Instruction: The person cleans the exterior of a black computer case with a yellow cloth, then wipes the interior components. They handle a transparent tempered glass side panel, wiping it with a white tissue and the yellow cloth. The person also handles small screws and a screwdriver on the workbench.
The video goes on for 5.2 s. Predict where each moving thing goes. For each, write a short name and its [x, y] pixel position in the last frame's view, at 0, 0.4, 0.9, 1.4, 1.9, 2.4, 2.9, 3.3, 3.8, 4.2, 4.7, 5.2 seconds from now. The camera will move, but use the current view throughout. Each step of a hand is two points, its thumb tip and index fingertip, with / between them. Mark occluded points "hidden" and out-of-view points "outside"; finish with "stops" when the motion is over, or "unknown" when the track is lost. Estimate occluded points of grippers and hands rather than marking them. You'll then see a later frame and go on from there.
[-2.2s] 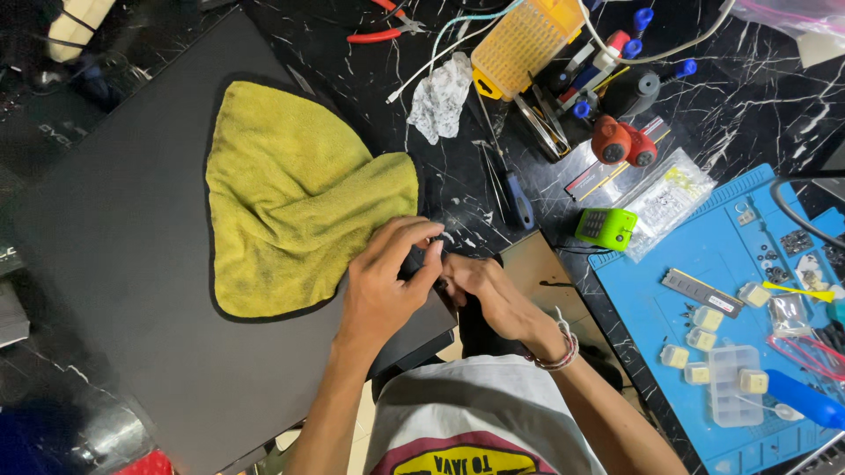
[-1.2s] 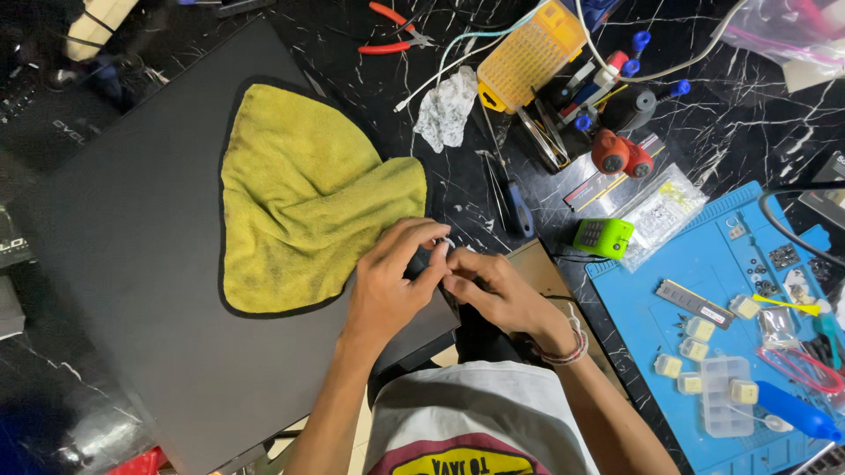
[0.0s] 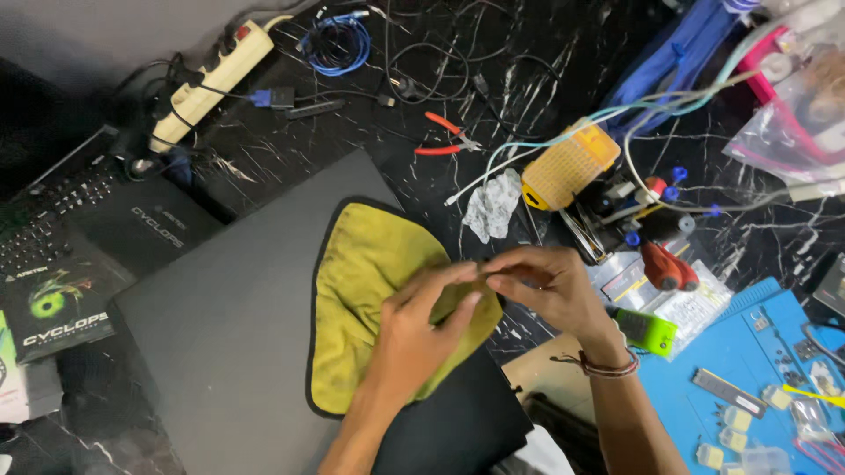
black computer case: [310, 356] [301, 287] [300, 249] [296, 249] [288, 248] [280, 253] [272, 260] [269, 266] [271, 273] [270, 276] [310, 330] [341, 398]
small screw: [482, 270] [399, 173] [387, 172] [384, 170] hidden hidden hidden hidden hidden hidden hidden hidden
left hand: [477, 301]/[475, 277] [379, 166]/[355, 150] [368, 160]/[358, 153] [369, 161]/[358, 151] [367, 159]/[357, 151] [366, 162]/[355, 153] [367, 166]/[353, 150] [367, 167]/[353, 151] [375, 162]/[355, 155] [372, 159]/[353, 148] [513, 344]/[510, 347] [538, 445]/[523, 389]
right hand: [494, 288]/[483, 278] [408, 186]/[404, 174] [393, 181]/[387, 174] [391, 176]/[387, 175] [380, 163]/[412, 183] [390, 161]/[408, 197] [386, 162]/[403, 199] [388, 168]/[394, 193] [388, 172]/[394, 194] [396, 169]/[401, 195] [523, 345]/[522, 354] [522, 408]/[514, 405]

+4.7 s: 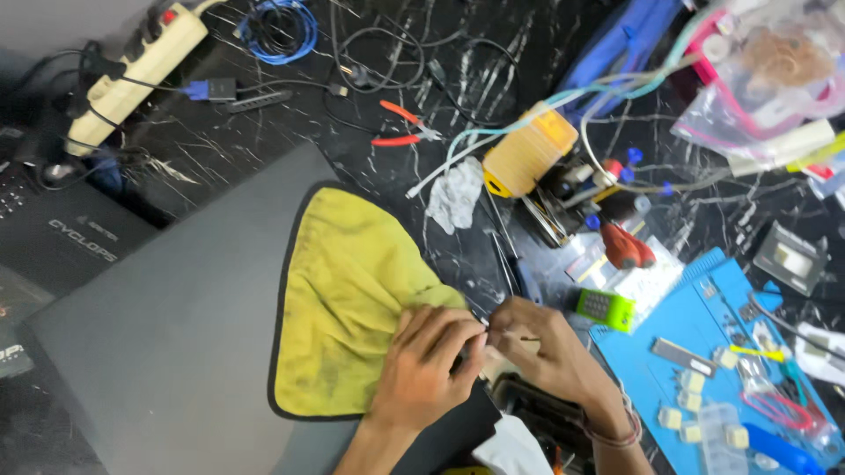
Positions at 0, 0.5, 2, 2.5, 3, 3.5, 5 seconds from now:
black computer case: [257, 350] [298, 418] [237, 452] outside outside [221, 442] [229, 402]
yellow cloth: [350, 301] [350, 301] [404, 369] [283, 318] [173, 321] [445, 363] [218, 473]
left hand: [482, 341]/[479, 344] [514, 439]/[495, 385] [349, 472]/[350, 445] outside outside outside outside
right hand: [492, 338]/[492, 347] [495, 403]/[488, 399] [395, 468]/[370, 432] [232, 443]/[177, 405] [84, 457]/[23, 423] [419, 431]/[395, 384] outside

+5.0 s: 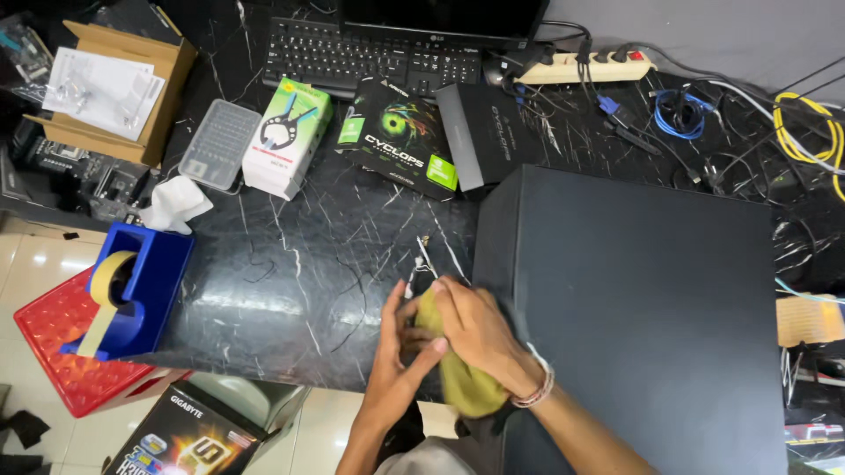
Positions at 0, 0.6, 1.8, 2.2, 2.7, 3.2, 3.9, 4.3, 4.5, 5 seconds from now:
black computer case: [634, 330] [634, 330] [631, 329] [615, 317] [633, 327] [735, 348] [777, 339] outside [767, 341] [773, 333]
yellow cloth: [462, 356] [354, 246] [364, 239] stops
left hand: [443, 346]/[404, 289] [342, 297]/[337, 273] [676, 429]/[679, 398] [561, 377]/[504, 325] [543, 378]/[495, 326] [559, 366]/[521, 324] [778, 449]/[750, 345] outside/[835, 337] [836, 463]/[768, 303] [830, 471]/[696, 301]
right hand: [443, 295]/[443, 294] [399, 240]/[381, 255] [785, 405]/[787, 368] [782, 368]/[748, 335] [815, 389]/[796, 345] outside outside outside outside outside

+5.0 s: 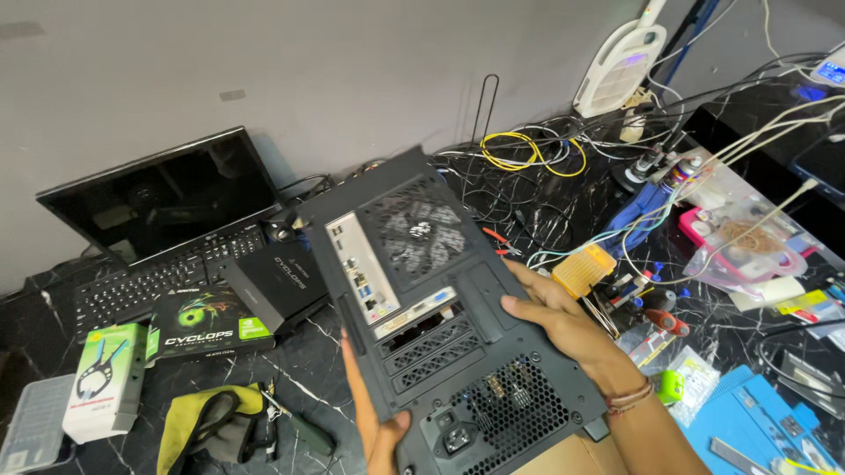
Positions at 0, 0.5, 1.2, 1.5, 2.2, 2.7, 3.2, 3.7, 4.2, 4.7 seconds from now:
black computer case: [442, 323] [457, 327] [468, 329] [466, 332] [450, 335] stops
left hand: [408, 413]/[343, 343] [401, 400]/[357, 357] [385, 423]/[354, 379] [349, 398]/[336, 368] [377, 396]/[364, 363] [537, 402]/[546, 399] [612, 421]/[617, 425] [509, 455]/[521, 468] [440, 474]/outside [492, 448]/[494, 449]
right hand: [502, 304]/[486, 267] [472, 324]/[472, 271] [400, 395]/[398, 342] [394, 429]/[385, 377] [384, 392]/[366, 368] [578, 396]/[579, 387] [674, 445]/[672, 440] [577, 421]/[567, 434] [507, 425]/[505, 428] [565, 417]/[555, 428]

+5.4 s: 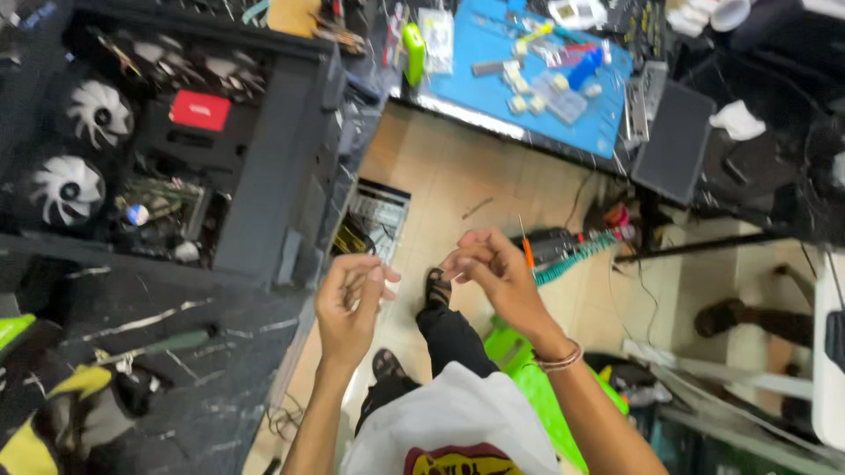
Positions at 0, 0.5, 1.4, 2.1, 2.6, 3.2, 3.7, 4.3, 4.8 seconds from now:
black smartphone: [750, 161] [750, 161] [750, 161] [750, 161] [750, 161] [750, 161] [739, 154] [593, 138] [588, 122]
left hand: [377, 279]/[378, 271] [454, 327]/[455, 321] [454, 379]/[453, 370] [489, 240]/[562, 225] [655, 209]/[676, 198] [759, 190]/[729, 167] [781, 180]/[729, 169] [629, 163]/[589, 157] [609, 149]/[582, 135]
right hand: [463, 269]/[460, 251] [545, 321]/[544, 310] [543, 351]/[541, 337] [672, 229]/[648, 219] [731, 167]/[712, 168] [750, 150]/[770, 137] [749, 136]/[741, 134] [607, 138]/[598, 144] [609, 125]/[611, 137]

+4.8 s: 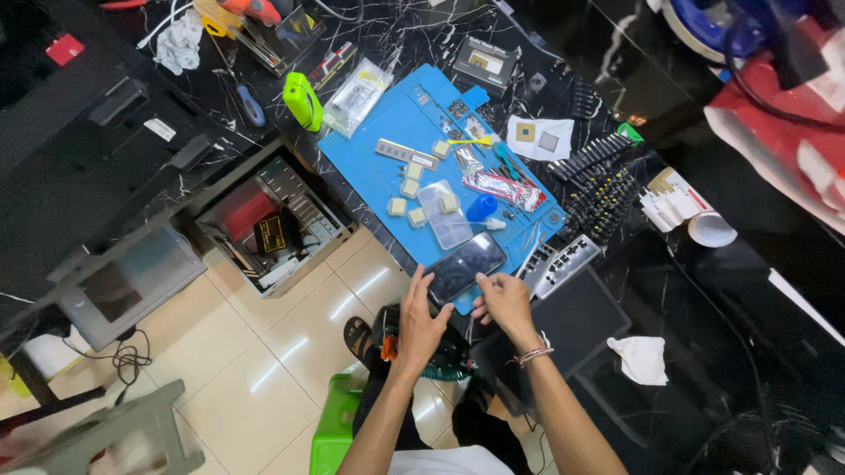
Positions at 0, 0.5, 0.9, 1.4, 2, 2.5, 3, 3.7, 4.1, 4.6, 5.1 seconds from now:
black smartphone: [463, 268] [448, 254] [448, 254] [448, 254] [448, 254] [448, 254] [448, 254] [448, 254] [448, 254] [448, 254] hidden
white tissue: [640, 359] [621, 347] [681, 344] [722, 329] [717, 338] [737, 367] [780, 394] outside [767, 450] [581, 349] [318, 205]
tempered glass side panel: [647, 389] [647, 389] [647, 389] [623, 367] [621, 368] [641, 386] [660, 423] [679, 457] [609, 425] [434, 371] [142, 258]
left hand: [451, 312]/[434, 280] [567, 394]/[563, 383] [569, 430]/[557, 438] [584, 427]/[575, 432] [546, 409]/[568, 417] [534, 405]/[555, 416] [533, 411]/[554, 429] [541, 461]/outside [478, 466]/[505, 467] [278, 465]/[325, 472] outside
right hand: [478, 284]/[479, 297] [619, 364]/[626, 342] [676, 362]/[681, 349] [683, 352]/[708, 322] [702, 348]/[723, 329] [722, 347]/[723, 355] [765, 376]/[774, 373] outside [785, 418]/[765, 411] [593, 317]/[587, 330] [332, 179]/[344, 217]

